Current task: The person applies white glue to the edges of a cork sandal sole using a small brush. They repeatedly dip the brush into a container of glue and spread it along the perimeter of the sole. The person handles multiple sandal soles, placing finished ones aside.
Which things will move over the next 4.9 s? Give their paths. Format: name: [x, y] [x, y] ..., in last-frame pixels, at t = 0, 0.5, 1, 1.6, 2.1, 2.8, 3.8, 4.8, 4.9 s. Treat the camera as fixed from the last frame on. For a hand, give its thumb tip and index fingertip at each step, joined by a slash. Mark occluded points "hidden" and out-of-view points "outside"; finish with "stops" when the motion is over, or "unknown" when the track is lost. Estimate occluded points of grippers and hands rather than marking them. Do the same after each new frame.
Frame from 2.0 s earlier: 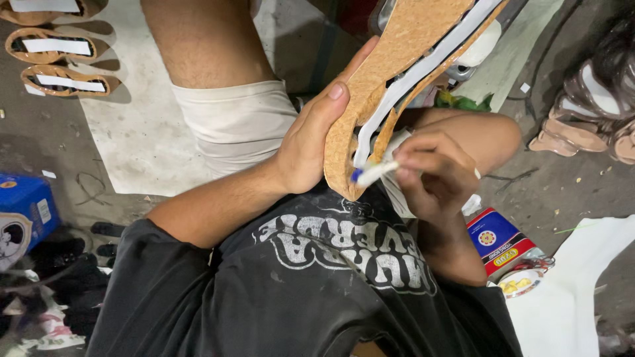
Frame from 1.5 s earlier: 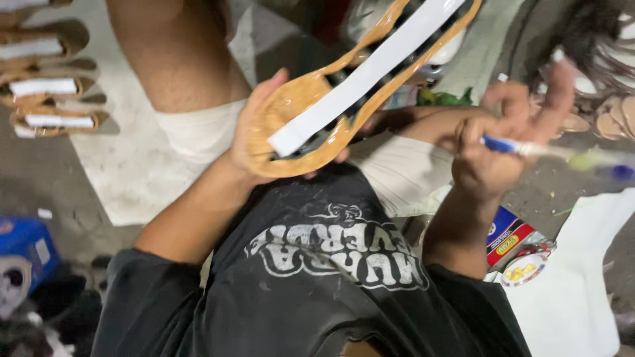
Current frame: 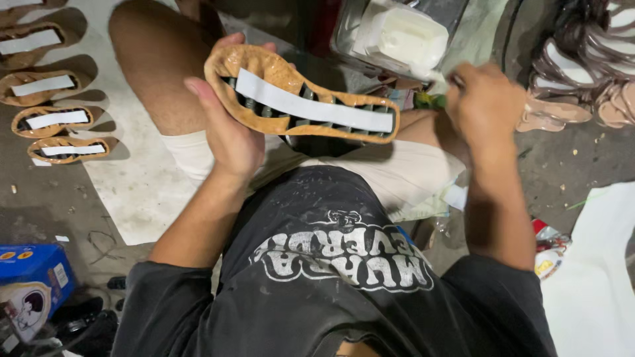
cork wedge sandal sole with white strip: [301, 101] [338, 83] [337, 92] [334, 96] [353, 157] [357, 159] [365, 153] [321, 135] [322, 132]
white and blue toothbrush: [437, 76] [353, 150] [344, 158] [361, 154] [380, 87] [368, 101] [384, 103] [600, 153] [610, 155]
left hand: [187, 84]/[238, 44] [297, 172]/[279, 100] [298, 184]/[283, 107] [263, 140]/[280, 61] [267, 34]/[364, 46] [278, 43]/[373, 52] [288, 61]/[376, 55] outside outside
right hand: [455, 84]/[455, 77] [366, 164]/[365, 151] [356, 165]/[357, 155] [373, 163]/[377, 152] [410, 102]/[420, 89] [401, 105]/[403, 94] [416, 108]/[422, 96] [563, 166]/[571, 127] [547, 177]/[562, 130]

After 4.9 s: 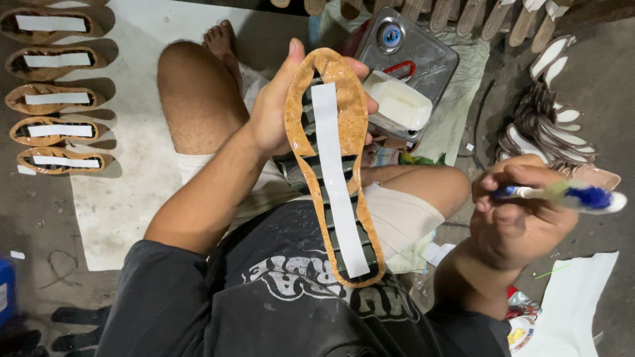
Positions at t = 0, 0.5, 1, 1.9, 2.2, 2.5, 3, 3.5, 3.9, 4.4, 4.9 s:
cork wedge sandal sole with white strip: [332, 167] [348, 117] [397, 94] [13, 210] outside outside outside stops
cork wedge sandal sole with white strip: hidden hidden [462, 99] [462, 99] [462, 99] [462, 99] [462, 99] [462, 99] [462, 99] [462, 99] [461, 125]
white and blue toothbrush: [551, 195] [454, 195] [360, 167] hidden hidden hidden [357, 186] [492, 123] [523, 143] [452, 145] [446, 157]
left hand: [289, 44]/[362, 70] [274, 54]/[318, 47] [330, 156]/[327, 116] [132, 166]/[135, 156] [98, 199]/[102, 201] [93, 193]/[87, 201] [177, 167]/[159, 177] [143, 130]/[148, 125] [212, 87]/[197, 82] [298, 62]/[276, 34] [327, 87]/[304, 28]
right hand: [510, 211]/[517, 178] [372, 186]/[460, 132] [339, 163]/[420, 86] [322, 163]/[325, 165] [313, 190]/[316, 192] [310, 203]/[313, 195] [338, 185]/[345, 178] [452, 127]/[454, 130] [500, 122]/[519, 128] [428, 130]/[444, 133] [437, 142]/[451, 149]

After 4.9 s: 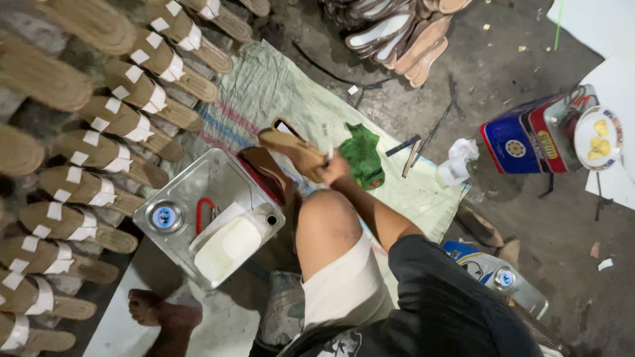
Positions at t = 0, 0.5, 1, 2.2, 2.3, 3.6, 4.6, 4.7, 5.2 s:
cork wedge sandal sole with white strip: [294, 154] [224, 319] outside outside outside outside outside outside outside
white and blue toothbrush: [328, 157] [306, 247] [221, 281] [199, 262] [196, 263] outside outside outside outside
left hand: [183, 318]/[121, 331] outside/[183, 291] outside/[154, 353] outside outside outside outside outside outside
right hand: [309, 160]/[323, 148] [300, 250]/[297, 246] [236, 292]/[235, 277] [212, 257]/[205, 253] [215, 259]/[209, 255] outside outside outside outside

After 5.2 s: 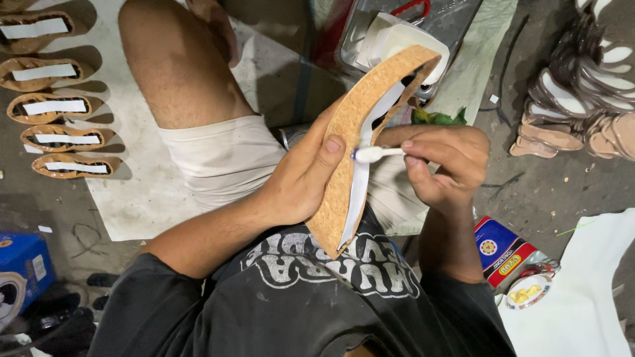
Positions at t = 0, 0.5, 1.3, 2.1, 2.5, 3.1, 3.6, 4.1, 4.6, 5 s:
cork wedge sandal sole with white strip: [359, 147] [359, 148] [342, 145] [320, 99] [337, 106] [358, 127] [356, 120] [350, 125] [348, 116] [321, 86]
white and blue toothbrush: [383, 153] [385, 157] [360, 171] [418, 53] [425, 121] [372, 129] [372, 170] [370, 142] [365, 183] [441, 70]
left hand: [339, 141]/[352, 98] [340, 142]/[351, 101] [306, 129]/[338, 107] [289, 94]/[323, 100] [303, 107]/[321, 86] [331, 142]/[341, 99] [330, 141]/[335, 94] [328, 142]/[334, 97] [326, 118]/[327, 78] [290, 91]/[307, 70]
right hand: [410, 151]/[412, 145] [410, 153]/[413, 147] [393, 155]/[390, 149] [432, 64]/[434, 58] [437, 131]/[439, 122] [391, 142]/[395, 132] [389, 168]/[393, 160] [392, 145]/[397, 138] [384, 175]/[388, 171] [448, 80]/[453, 71]

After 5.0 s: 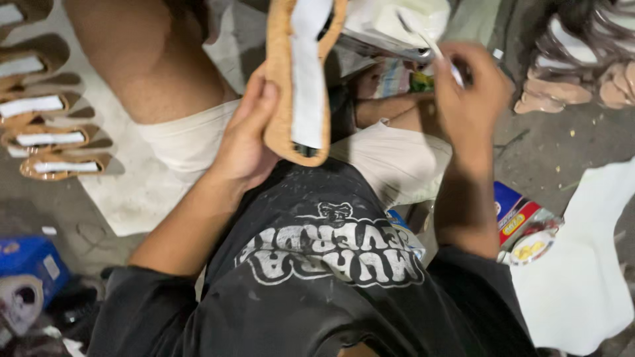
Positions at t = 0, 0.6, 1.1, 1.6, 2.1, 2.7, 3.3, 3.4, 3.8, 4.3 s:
cork wedge sandal sole with white strip: [303, 74] [301, 79] [324, 89] [329, 90] [336, 91] [285, 66] [321, 120] [321, 123] [322, 126] [331, 127]
white and blue toothbrush: [432, 47] [403, 105] [352, 151] [350, 158] [375, 175] [432, 36] [378, 121] [365, 125] [363, 130] [372, 115]
left hand: [268, 82]/[286, 57] [268, 88]/[284, 62] [298, 100]/[305, 57] [298, 100]/[313, 63] [299, 102]/[321, 71] [280, 119]/[253, 46] [298, 149]/[304, 65] [306, 155]/[310, 74] [311, 159]/[315, 74] [309, 143]/[321, 53]
right hand: [440, 58]/[445, 47] [412, 113]/[415, 104] [369, 152]/[375, 143] [372, 151]/[378, 145] [398, 158]/[406, 154] [443, 41]/[445, 29] [403, 135]/[408, 122] [389, 137]/[394, 123] [384, 135]/[394, 123] [398, 113]/[408, 101]

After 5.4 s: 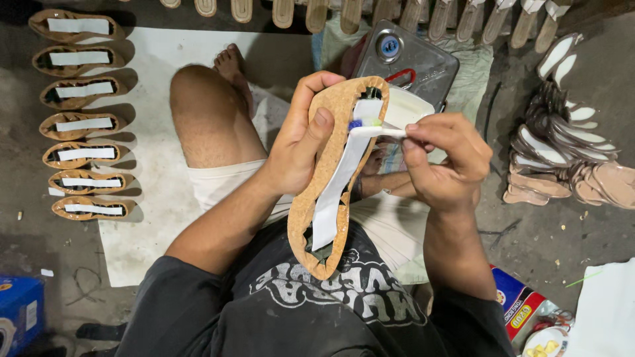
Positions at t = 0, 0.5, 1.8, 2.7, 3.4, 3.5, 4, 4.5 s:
cork wedge sandal sole with white strip: [335, 174] [330, 161] [339, 184] [338, 162] [338, 160] [338, 160] [338, 159] [342, 183]
white and blue toothbrush: [382, 132] [381, 162] [378, 148] [360, 189] [353, 216] [357, 209] [355, 215] [395, 128]
left hand: [324, 111]/[340, 84] [303, 89]/[327, 84] [327, 152]/[321, 113] [320, 140]/[300, 100] [320, 136]/[299, 97] [320, 136]/[299, 97] [320, 134]/[299, 93] [328, 147]/[328, 110]
right hand: [411, 133]/[416, 124] [410, 149]/[414, 140] [393, 163]/[397, 155] [372, 191]/[379, 184] [371, 207]/[373, 199] [373, 203]/[375, 196] [375, 210]/[373, 203] [409, 146]/[411, 138]

